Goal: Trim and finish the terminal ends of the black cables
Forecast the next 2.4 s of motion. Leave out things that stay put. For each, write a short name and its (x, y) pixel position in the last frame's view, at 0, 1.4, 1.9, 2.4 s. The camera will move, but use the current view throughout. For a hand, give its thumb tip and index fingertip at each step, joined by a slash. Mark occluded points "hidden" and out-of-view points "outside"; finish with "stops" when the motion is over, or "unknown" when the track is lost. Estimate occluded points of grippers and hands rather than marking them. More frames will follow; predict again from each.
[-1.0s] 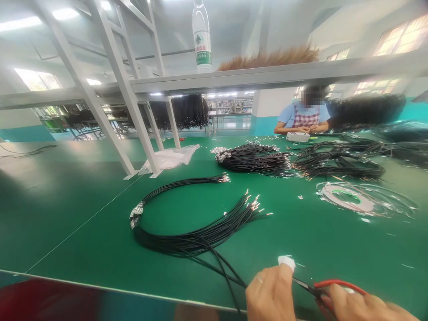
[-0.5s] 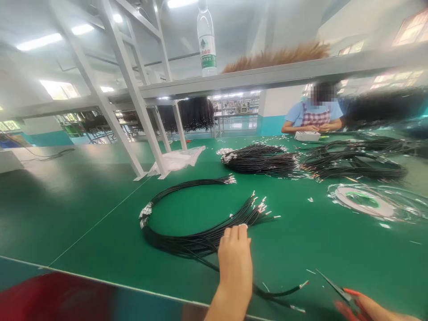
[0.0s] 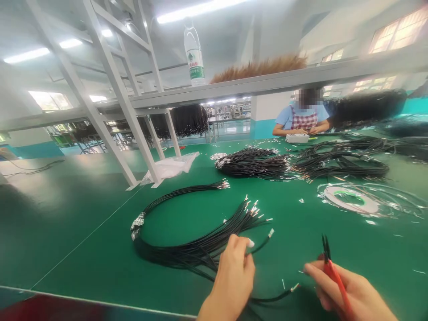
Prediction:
red-handled cutting pliers: (331, 269) hidden hidden (282, 288)
black cable with white terminals: (255, 250) (217, 276) (213, 273) (212, 272)
left hand: (246, 256)/(254, 248) (260, 261)/(259, 276) (260, 263)/(258, 278) (258, 261)/(258, 279)

